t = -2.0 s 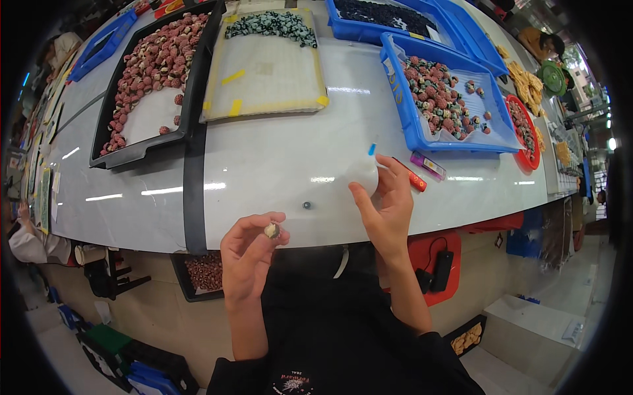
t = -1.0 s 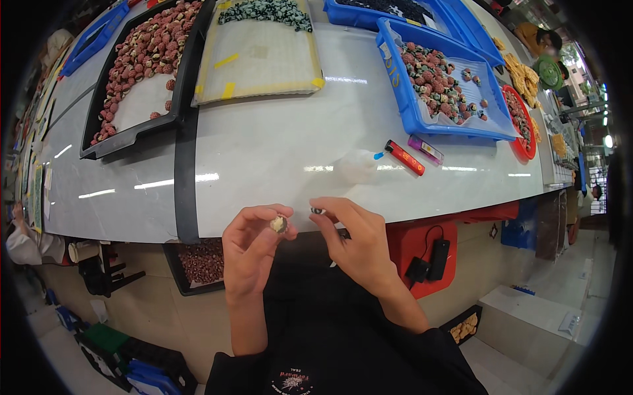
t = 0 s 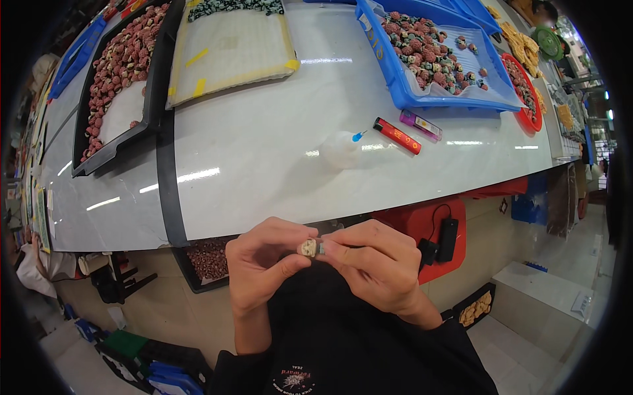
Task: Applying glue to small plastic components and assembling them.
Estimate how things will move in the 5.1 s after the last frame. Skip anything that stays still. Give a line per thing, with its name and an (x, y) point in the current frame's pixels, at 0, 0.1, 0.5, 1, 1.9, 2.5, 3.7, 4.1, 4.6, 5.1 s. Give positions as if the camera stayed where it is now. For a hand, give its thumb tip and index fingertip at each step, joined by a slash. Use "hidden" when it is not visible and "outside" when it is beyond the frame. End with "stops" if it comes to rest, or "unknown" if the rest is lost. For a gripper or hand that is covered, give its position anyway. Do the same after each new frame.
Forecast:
translucent glue bottle with blue nozzle: (341, 150) (341, 150) (341, 150) (341, 150) (341, 150) (341, 150) (384, 164) (370, 158) (374, 161) (396, 167)
pink and cream figurine head: (308, 248) (311, 253) (313, 251) (321, 262) (421, 120) hidden hidden hidden hidden hidden
small teal figurine body: (321, 248) (324, 253) (327, 252) (332, 272) (430, 132) hidden hidden hidden hidden hidden
left hand: (307, 261)/(303, 235) (309, 265)/(305, 242) (311, 261)/(308, 239) (311, 268)/(309, 224) (194, 175)/(191, 151) (149, 107)/(144, 94) (226, 25)/(228, 20) (240, 21)/(237, 17) (247, 30)/(245, 24) (284, 195)/(286, 183)
right hand: (327, 251)/(332, 248) (328, 255)/(334, 252) (324, 258)/(336, 253) (317, 288)/(311, 244) (416, 134)/(424, 103) (396, 160)/(404, 143) (367, 163)/(384, 147) (359, 162)/(379, 143) (362, 164)/(382, 147) (376, 173)/(382, 155)

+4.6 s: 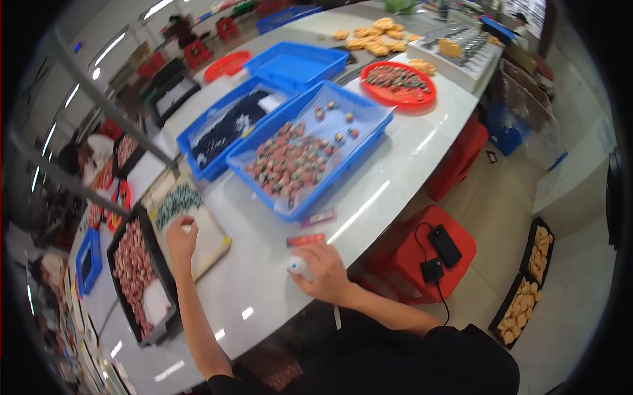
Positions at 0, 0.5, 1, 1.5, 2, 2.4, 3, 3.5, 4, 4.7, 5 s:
translucent glue bottle with blue nozzle: (298, 267) (308, 263) (318, 281) (319, 318) (315, 329) (317, 328) (299, 325) (297, 327) (295, 281) (269, 265) (269, 265)
pink and cream figurine head: hidden hidden (257, 340) (263, 339) (268, 339) (271, 340) (282, 334) (280, 335) (265, 338) stops
left hand: (194, 225)/(191, 221) (266, 312)/(263, 306) (265, 342)/(258, 329) (268, 343)/(260, 330) (270, 344)/(263, 328) (274, 345)/(267, 329) (283, 340)/(279, 324) (280, 341)/(276, 325) (263, 343)/(259, 326) stops
right hand: (295, 271)/(298, 255) (302, 273)/(299, 260) (315, 290)/(315, 269) (322, 330)/(316, 307) (321, 339)/(308, 319) (323, 338)/(309, 319) (303, 338)/(292, 311) (302, 339)/(292, 313) (300, 286)/(304, 267) (278, 308)/(269, 296) (278, 308)/(269, 303)

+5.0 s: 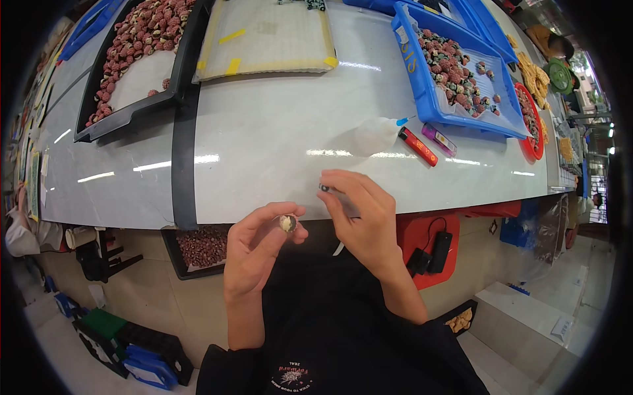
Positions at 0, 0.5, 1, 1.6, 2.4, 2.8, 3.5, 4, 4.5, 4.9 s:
translucent glue bottle with blue nozzle: (376, 135) (376, 135) (376, 135) (376, 135) (376, 135) (376, 135) (376, 135) (399, 153) (423, 160) (425, 158)
pink and cream figurine head: (288, 223) (319, 237) (332, 256) (340, 242) (424, 169) (436, 146) hidden hidden hidden hidden
small teal figurine body: (324, 188) (336, 244) (345, 257) (349, 255) (428, 180) hidden hidden hidden hidden hidden
left hand: (281, 231)/(291, 204) (313, 247)/(320, 218) (331, 269)/(332, 240) (333, 245)/(339, 205) (139, 75)/(131, 60) (162, 78)/(162, 57) (171, 72)/(171, 58) (152, 7)/(163, 1) (271, 10)/(266, 6) (313, 58)/(302, 53)
right hand: (327, 194)/(329, 180) (337, 246)/(339, 233) (343, 259)/(346, 251) (335, 268)/(346, 222) (417, 187)/(424, 157) (426, 159)/(437, 135) (360, 142)/(377, 125) (384, 163)/(397, 152) (396, 167)/(416, 156) (404, 167)/(420, 153)

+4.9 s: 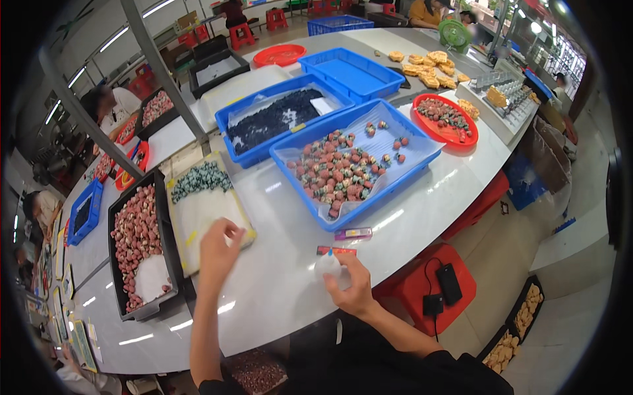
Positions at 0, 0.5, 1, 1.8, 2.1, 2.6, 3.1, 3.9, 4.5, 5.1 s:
translucent glue bottle with blue nozzle: (328, 268) (345, 267) (345, 316) (332, 328) (330, 330) (334, 327) (331, 332) (330, 334) (335, 293) (294, 272)
pink and cream figurine head: hidden (267, 325) (275, 339) (278, 333) (282, 332) (289, 334) (291, 335) (290, 335) (269, 333) (263, 331)
left hand: (242, 234)/(234, 234) (277, 325)/(268, 312) (263, 340)/(268, 332) (275, 342)/(270, 324) (281, 339)/(278, 324) (284, 337)/(290, 322) (288, 338)/(294, 322) (283, 338)/(293, 322) (264, 338)/(274, 322) (258, 335)/(264, 318)
right hand: (328, 275)/(334, 259) (346, 274)/(347, 258) (343, 324)/(346, 301) (333, 339)/(327, 317) (332, 341)/(326, 318) (327, 339)/(332, 308) (326, 340)/(330, 313) (322, 344)/(327, 316) (329, 300)/(340, 282) (308, 290)/(315, 270)

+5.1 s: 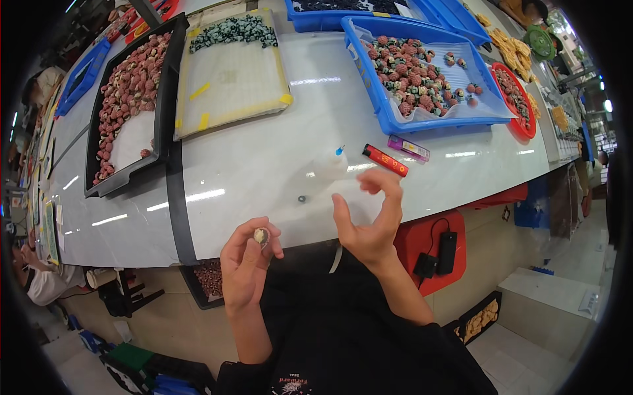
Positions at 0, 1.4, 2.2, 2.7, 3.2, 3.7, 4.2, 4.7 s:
pink and cream figurine head: (260, 236) (306, 264) (307, 263) (324, 249) hidden hidden hidden hidden
small teal figurine body: (302, 199) (317, 264) (313, 273) (330, 261) hidden hidden hidden hidden
left hand: (252, 240)/(265, 217) (306, 275)/(306, 249) (296, 264)/(302, 225) (299, 254)/(295, 215) (129, 137)/(120, 124) (158, 120)/(153, 108) (159, 110)/(155, 103) (127, 97)/(133, 86)
right hand: (340, 196)/(366, 172) (334, 270)/(324, 258) (306, 284)/(302, 243) (324, 272)/(318, 240) (420, 121)/(416, 96) (406, 193)/(400, 185) (420, 198)/(409, 195) (422, 208)/(414, 208)

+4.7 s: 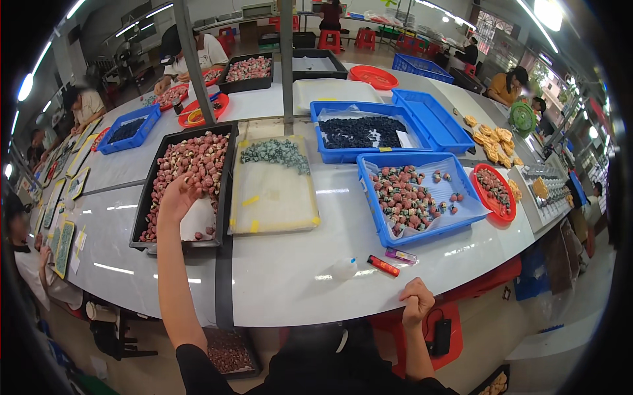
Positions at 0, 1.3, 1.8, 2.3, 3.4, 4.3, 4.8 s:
translucent glue bottle with blue nozzle: (343, 270) (343, 270) (343, 270) (371, 293) (374, 319) (355, 332) (355, 331)
pink and cream figurine head: (191, 182) hidden hidden hidden hidden (302, 307) (307, 311)
left hand: (186, 181)/(191, 173) (303, 243)/(296, 238) (316, 299)/(306, 285) (297, 307)/(305, 288) (312, 301)/(311, 287) (295, 310)/(298, 302) (304, 318)/(305, 304)
right hand: (411, 297)/(405, 297) (403, 293)/(398, 293) (340, 282)/(355, 256) (363, 300)/(370, 282) (364, 327)/(377, 309) (344, 341)/(358, 319) (345, 340)/(357, 318)

